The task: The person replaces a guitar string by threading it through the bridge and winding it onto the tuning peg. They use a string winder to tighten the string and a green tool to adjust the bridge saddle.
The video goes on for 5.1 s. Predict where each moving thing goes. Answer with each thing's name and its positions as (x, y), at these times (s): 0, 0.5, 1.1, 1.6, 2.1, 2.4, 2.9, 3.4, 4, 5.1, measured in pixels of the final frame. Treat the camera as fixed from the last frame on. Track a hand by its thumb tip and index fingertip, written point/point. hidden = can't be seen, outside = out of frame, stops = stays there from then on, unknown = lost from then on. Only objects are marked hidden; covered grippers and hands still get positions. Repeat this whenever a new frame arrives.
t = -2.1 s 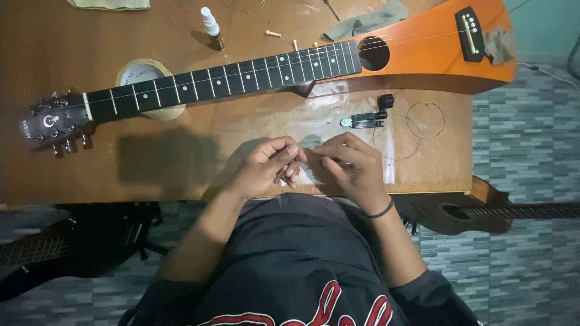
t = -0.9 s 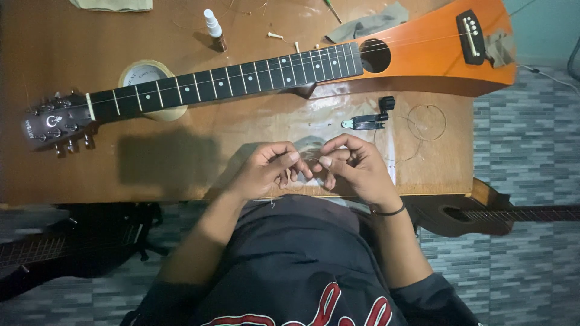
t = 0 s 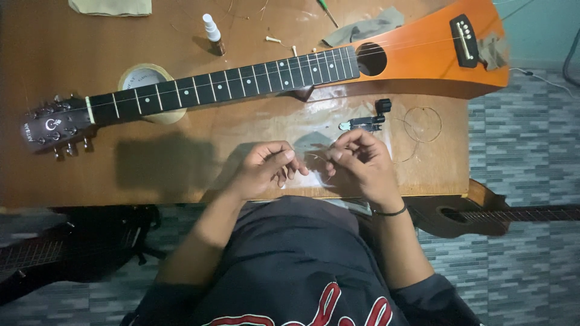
thin metal guitar string: (314, 156) (319, 164) (307, 155) (307, 157) (312, 161) (316, 157) (324, 152) (303, 160) (307, 165) (312, 129)
left hand: (293, 152)/(297, 167) (286, 144)/(291, 156) (294, 153)/(302, 163) (297, 159)/(304, 169) (298, 160)/(304, 173) (295, 154)/(302, 168) (294, 154)/(296, 167) (287, 145)/(294, 155) (297, 160)/(297, 173) (254, 131)/(266, 142)
right hand: (332, 155)/(334, 145) (345, 150)/(347, 127) (317, 155)/(327, 155) (315, 156)/(311, 153) (331, 156)/(321, 160) (328, 156)/(332, 146) (339, 149)/(345, 135) (312, 168)/(317, 163) (317, 171)/(315, 162) (377, 128)/(379, 123)

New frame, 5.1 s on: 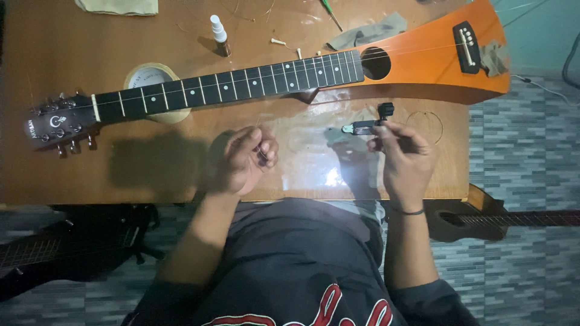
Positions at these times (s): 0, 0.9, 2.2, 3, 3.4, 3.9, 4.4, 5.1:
thin metal guitar string: (317, 129) (313, 176) (404, 150) (415, 104) (412, 96) (407, 88) (403, 92) (336, 69)
left hand: (260, 130)/(270, 142) (284, 132)/(298, 127) (401, 160)/(391, 171) (376, 131)/(357, 156) (365, 113)/(363, 132) (360, 113)/(348, 131) (344, 121)/(333, 130) (299, 82)/(278, 101)
right hand: (381, 130)/(383, 124) (330, 185)/(336, 133) (409, 142)/(407, 130) (488, 38)/(491, 39) (471, 42)/(474, 46) (471, 40)/(468, 48) (465, 47)/(463, 51) (393, 13)/(387, 11)

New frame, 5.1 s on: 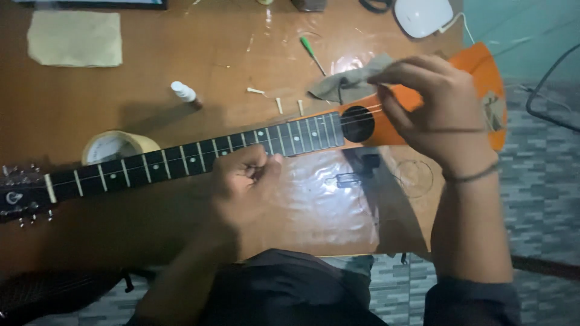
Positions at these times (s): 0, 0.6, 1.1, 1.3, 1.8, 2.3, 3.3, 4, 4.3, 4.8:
thin metal guitar string: (317, 147) (311, 150) (348, 156) (363, 159) (403, 165) (419, 159) stops
white bridge pin: (279, 105) (332, 87) (395, 65) (483, 85) (472, 101) (472, 104) (463, 101) stops
small crumpled gray rag: (494, 110) (494, 110) (494, 110) (494, 110) (494, 110) hidden hidden (493, 102) (470, 104) (481, 102)
left hand: (278, 158)/(254, 184) (273, 159)/(263, 188) (283, 170)/(262, 189) (291, 170)/(295, 196) (327, 206)/(339, 196) (366, 201)/(347, 212) (375, 200)/(358, 210) (375, 201)/(361, 210) (371, 194)/(357, 208) (360, 191)/(336, 210)
right hand: (380, 86)/(374, 83) (280, 112)/(280, 101) (386, 69)/(397, 68) (474, 83)/(490, 78) (481, 97)/(490, 98) (477, 98)/(488, 99) (467, 97)/(473, 100) (487, 98)/(490, 95) (461, 101)/(471, 108) (482, 99)/(490, 105)

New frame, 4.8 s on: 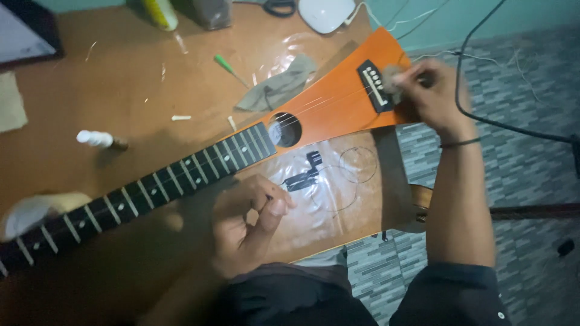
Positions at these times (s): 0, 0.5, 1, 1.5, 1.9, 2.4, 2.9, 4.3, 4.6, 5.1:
thin metal guitar string: (326, 152) (290, 166) (46, 292) outside outside outside outside hidden (331, 186) (327, 158)
left hand: (276, 200)/(264, 223) (221, 233)/(238, 209) outside outside outside outside outside outside (96, 315)/(132, 266) (280, 201)/(271, 210)
right hand: (396, 77)/(405, 81) (349, 109)/(335, 102) (108, 249)/(129, 241) outside outside outside outside (184, 248)/(185, 238) (258, 240)/(256, 239) (239, 289)/(225, 284)

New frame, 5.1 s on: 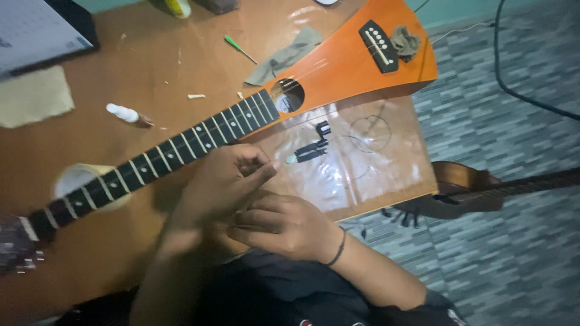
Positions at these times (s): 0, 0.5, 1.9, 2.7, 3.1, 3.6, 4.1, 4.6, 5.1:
thin metal guitar string: (322, 116) (308, 120) (270, 168) (320, 120) (325, 117) (319, 120) (312, 118) (318, 124) (322, 119)
green-handled screwdriver: (238, 48) (238, 48) (300, 53) (397, 66) (397, 65) (381, 69) (382, 75) (373, 81) (402, 39)
left hand: (279, 163)/(273, 175) (272, 165)/(265, 168) (271, 168)/(265, 176) (283, 163)/(275, 173) (283, 164)/(283, 172) (280, 165)/(273, 174) (272, 161)/(268, 173) (282, 165)/(282, 174) (286, 165)/(299, 159)
right hand: (236, 238)/(225, 235) (225, 225)/(236, 225) (294, 68)/(294, 69) (389, 60)/(396, 61) (385, 63)/(393, 61) (375, 67)/(384, 68) (377, 69)/(383, 66) (368, 77)/(378, 73) (386, 44)/(388, 44)

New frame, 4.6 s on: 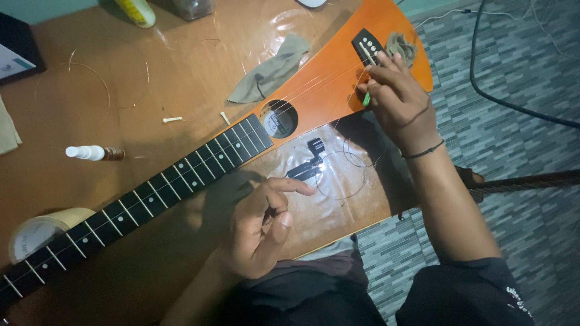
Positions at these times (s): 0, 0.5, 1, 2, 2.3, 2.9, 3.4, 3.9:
thin metal guitar string: (322, 163) (325, 155) (322, 152) (301, 168) (289, 183) (301, 173) (303, 182) (331, 168)
white bridge pin: (378, 59) (378, 52) (399, 59) (288, 163) (263, 127) (221, 67) (213, 105) (213, 105)
green-handled screwdriver: (367, 96) (398, 54) (427, 67) (316, 177) (334, 212) (201, 72) (211, 73) (211, 73)
left hand: (287, 216)/(285, 219) (289, 211)/(300, 197) (286, 203)/(280, 209) (287, 206)/(282, 215) (256, 194)/(266, 197) (291, 198)/(293, 202) (284, 201)/(293, 205) (287, 213)/(295, 215)
right hand: (360, 89)/(372, 86) (380, 56)/(382, 55) (407, 56)/(403, 56) (300, 171)/(294, 163) (320, 243)/(316, 240) (214, 76)/(229, 74) (267, 65)/(253, 55) (380, 63)/(374, 53)

